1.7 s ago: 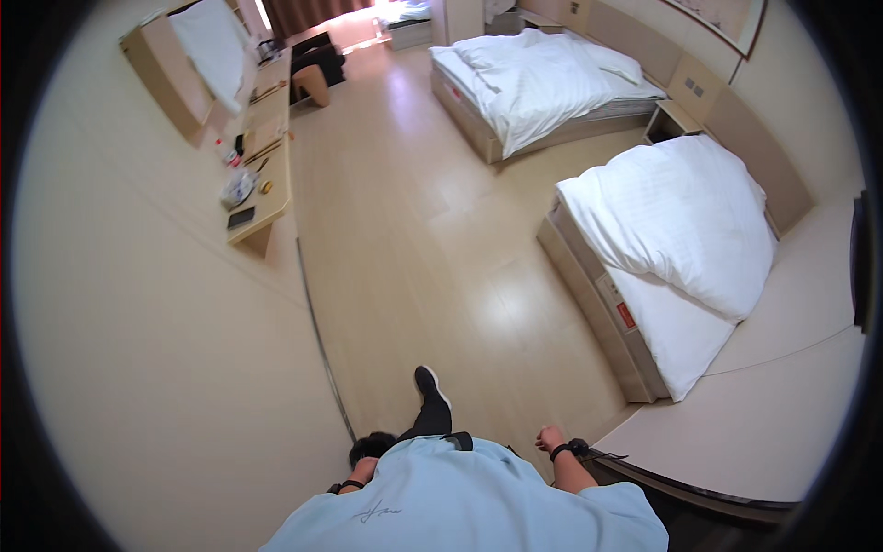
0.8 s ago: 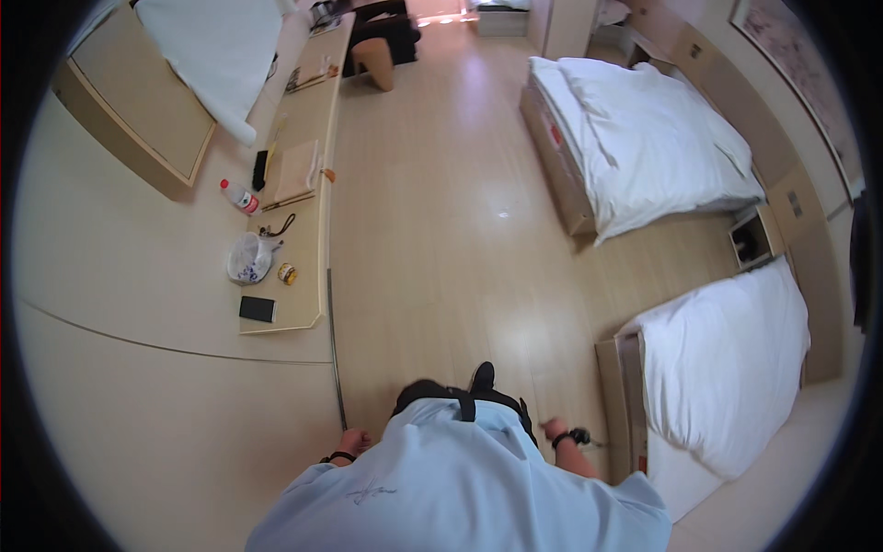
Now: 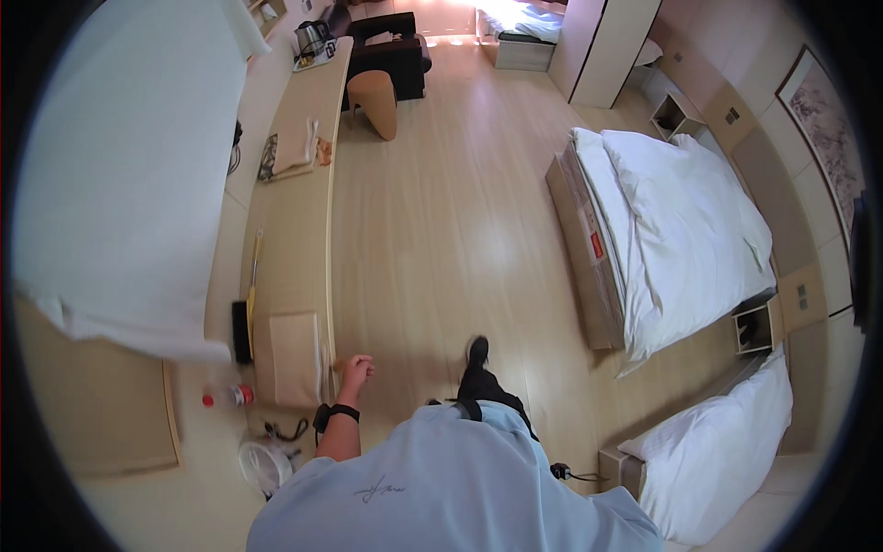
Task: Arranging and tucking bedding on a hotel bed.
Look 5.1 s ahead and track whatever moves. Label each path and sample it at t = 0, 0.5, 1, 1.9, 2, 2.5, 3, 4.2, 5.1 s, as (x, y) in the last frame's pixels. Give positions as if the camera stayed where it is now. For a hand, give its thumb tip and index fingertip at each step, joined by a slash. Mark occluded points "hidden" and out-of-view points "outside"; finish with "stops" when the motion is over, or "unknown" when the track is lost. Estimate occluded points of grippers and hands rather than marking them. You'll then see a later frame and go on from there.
white duvet: (524, 18) (524, 18) (524, 18) (524, 18) (524, 18) (524, 18) (524, 18) (547, 22) (548, 18)
left hand: (367, 364)/(371, 362) (369, 336)/(367, 340) (364, 172)/(364, 176) (380, 105)/(377, 108) (387, 91)/(384, 94) (421, 27)/(423, 28) (432, 25)/(432, 28) (483, 7)/(483, 10) (480, 5)/(480, 7)
right hand: (525, 455)/(527, 459) (523, 244)/(527, 249) (491, 224)/(494, 230) (502, 68)/(505, 70) (499, 76)/(501, 79) (484, 88)/(486, 92) (523, 37)/(523, 39) (550, 45)/(550, 49) (543, 36)/(544, 40)

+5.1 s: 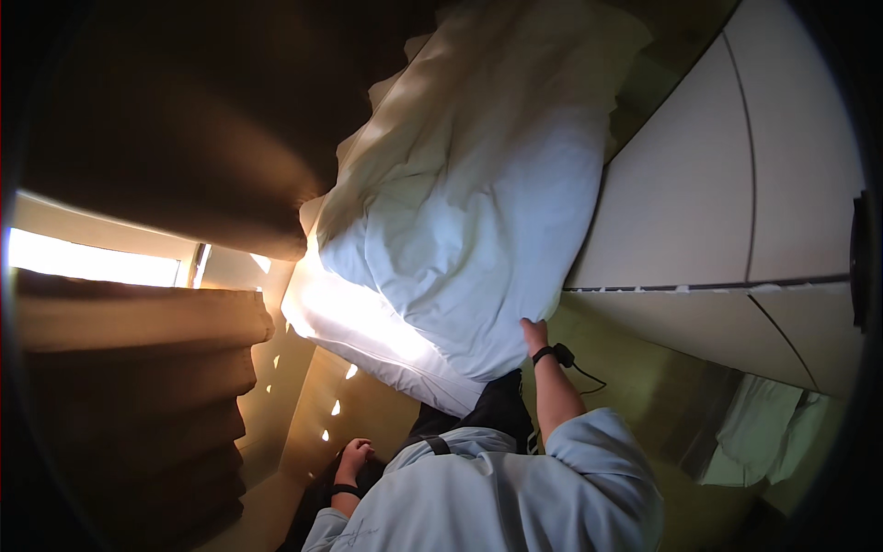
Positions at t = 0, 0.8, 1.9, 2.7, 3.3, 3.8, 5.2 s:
white duvet: (462, 228) (484, 210) (428, 274) (461, 240) (463, 236) (463, 236) (439, 268)
left hand: (368, 442)/(371, 439) (408, 358)/(408, 345) (292, 427)/(297, 424) (426, 382)/(401, 342) (416, 380)/(409, 364) (413, 383)/(408, 365) (390, 427)/(390, 413)
right hand: (524, 319)/(529, 320) (452, 330)/(448, 339) (541, 244)/(529, 235) (415, 385)/(417, 376) (423, 378)/(425, 369) (440, 355)/(437, 362) (529, 277)/(505, 261)

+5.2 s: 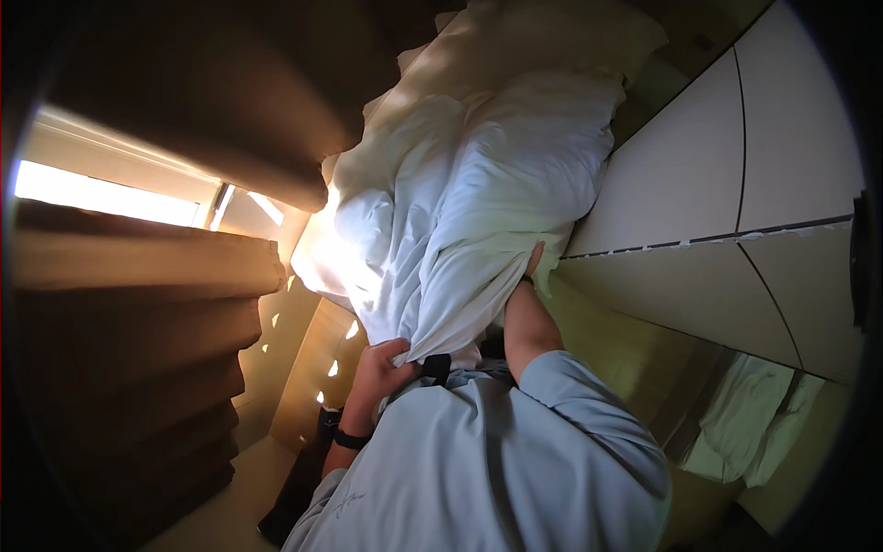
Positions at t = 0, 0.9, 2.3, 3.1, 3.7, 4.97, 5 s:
white duvet: (462, 221) (468, 218) (430, 236) (435, 205) (459, 191) (474, 238) (474, 238)
left hand: (414, 365)/(414, 351) (386, 364)/(369, 348) (200, 449)/(197, 448) (444, 311)/(430, 296) (439, 317)/(436, 301) (439, 351)/(447, 348) (445, 361)/(453, 358)
right hand: (540, 240)/(518, 225) (539, 262)/(530, 258) (513, 204)/(506, 200) (543, 129)/(554, 125) (477, 292)/(479, 299) (449, 468)/(446, 467) (450, 471)/(446, 469)

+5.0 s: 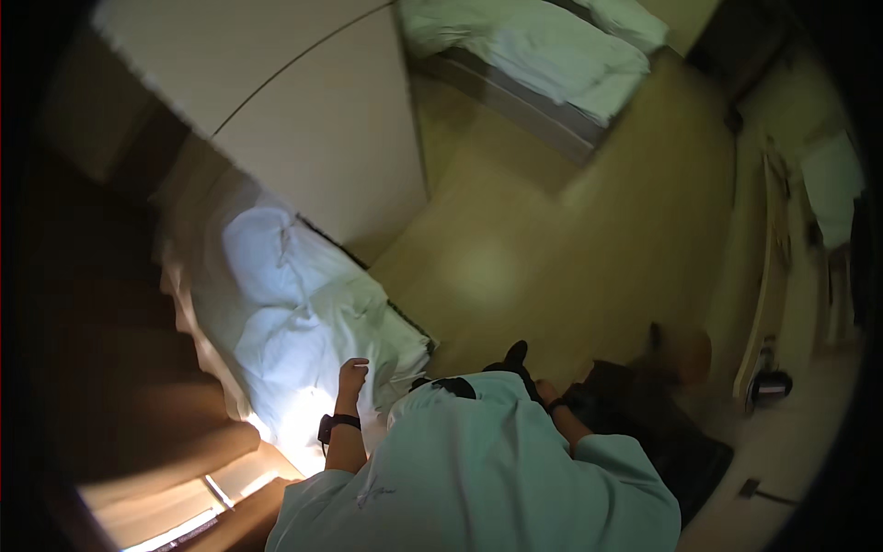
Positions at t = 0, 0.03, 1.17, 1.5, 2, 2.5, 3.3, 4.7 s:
left hand: (364, 369)/(366, 362) (374, 366)/(375, 358) (572, 209)/(571, 212) (602, 149)/(603, 152) (615, 143)/(617, 148) (629, 127)/(628, 131) (652, 109)/(653, 112) (649, 102)/(650, 105)
right hand: (530, 384)/(533, 387) (533, 384)/(536, 387) (637, 296)/(637, 291) (673, 251)/(673, 249) (712, 198)/(710, 193) (714, 170)/(712, 173) (716, 123)/(714, 125) (706, 106)/(705, 107)

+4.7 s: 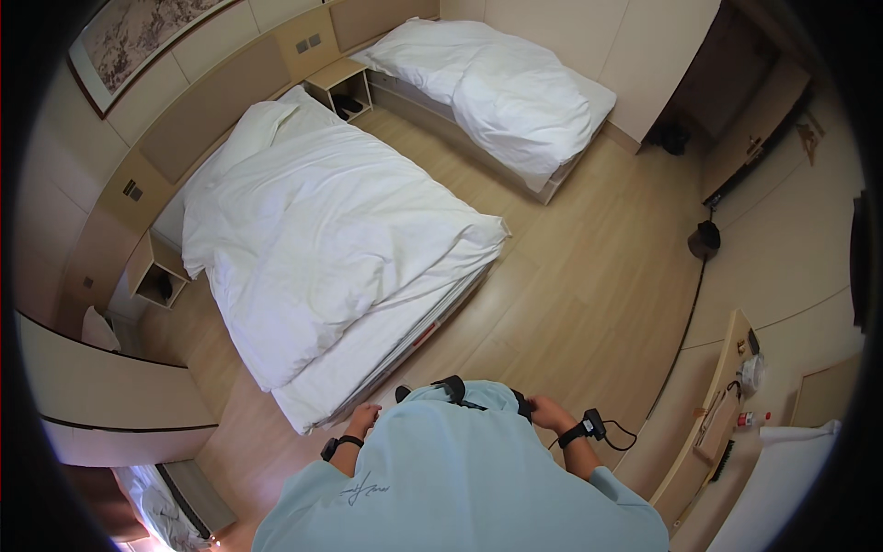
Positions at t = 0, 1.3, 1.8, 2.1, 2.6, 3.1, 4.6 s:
left hand: (378, 406)/(380, 409) (386, 416)/(385, 416) (388, 418)/(385, 419) (387, 419)/(385, 420) (383, 419)/(382, 420) (360, 426)/(365, 428) (411, 551)/(414, 550)
right hand: (524, 413)/(524, 411) (525, 418)/(527, 418) (526, 417)/(528, 416) (528, 418)/(529, 417) (527, 425)/(525, 423) (496, 417)/(493, 415) (341, 467)/(342, 466)

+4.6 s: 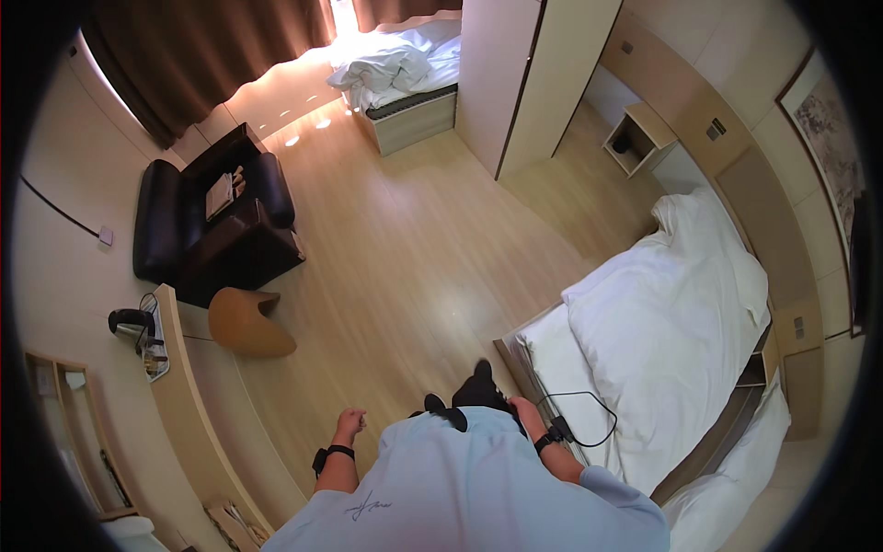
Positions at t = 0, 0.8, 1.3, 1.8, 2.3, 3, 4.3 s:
white duvet: (397, 66) (397, 66) (397, 66) (397, 66) (397, 66) (427, 44) (414, 24)
left hand: (363, 411)/(365, 414) (330, 262)/(335, 263) (313, 147)/(317, 149) (302, 88)/(305, 88) (309, 57)/(312, 56) (379, 44)/(380, 43) (370, 15)/(374, 20)
right hand: (511, 407)/(509, 405) (466, 227)/(461, 227) (429, 139)/(423, 139) (426, 92)/(425, 96) (422, 77)/(423, 83) (403, 52)/(399, 55) (374, 20)/(370, 21)

